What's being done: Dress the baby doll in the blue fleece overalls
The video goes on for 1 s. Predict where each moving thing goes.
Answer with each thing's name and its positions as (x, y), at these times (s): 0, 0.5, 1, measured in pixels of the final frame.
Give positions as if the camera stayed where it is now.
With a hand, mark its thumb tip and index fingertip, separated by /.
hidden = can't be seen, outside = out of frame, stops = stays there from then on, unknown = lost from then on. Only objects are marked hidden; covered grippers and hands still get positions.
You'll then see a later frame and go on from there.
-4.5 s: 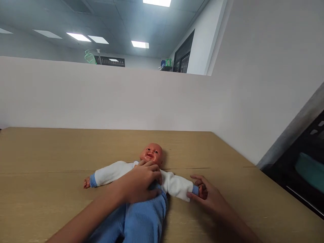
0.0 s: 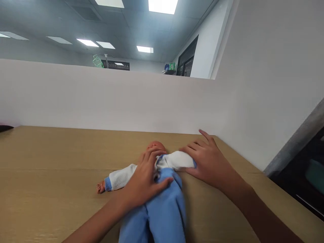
baby doll in white shirt: (153, 179) (141, 167) hidden
blue fleece overalls: (154, 204) (125, 200) (113, 195)
left hand: (170, 177)/(166, 157) (149, 141)/(147, 142) unknown
right hand: (184, 166)/(179, 157) (164, 178)/(164, 175) (149, 172)/(150, 173)

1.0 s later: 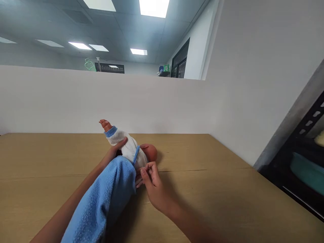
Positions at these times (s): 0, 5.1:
blue fleece overalls: (104, 197) (114, 197)
right hand: (140, 172)/(143, 173) (159, 172)/(159, 169)

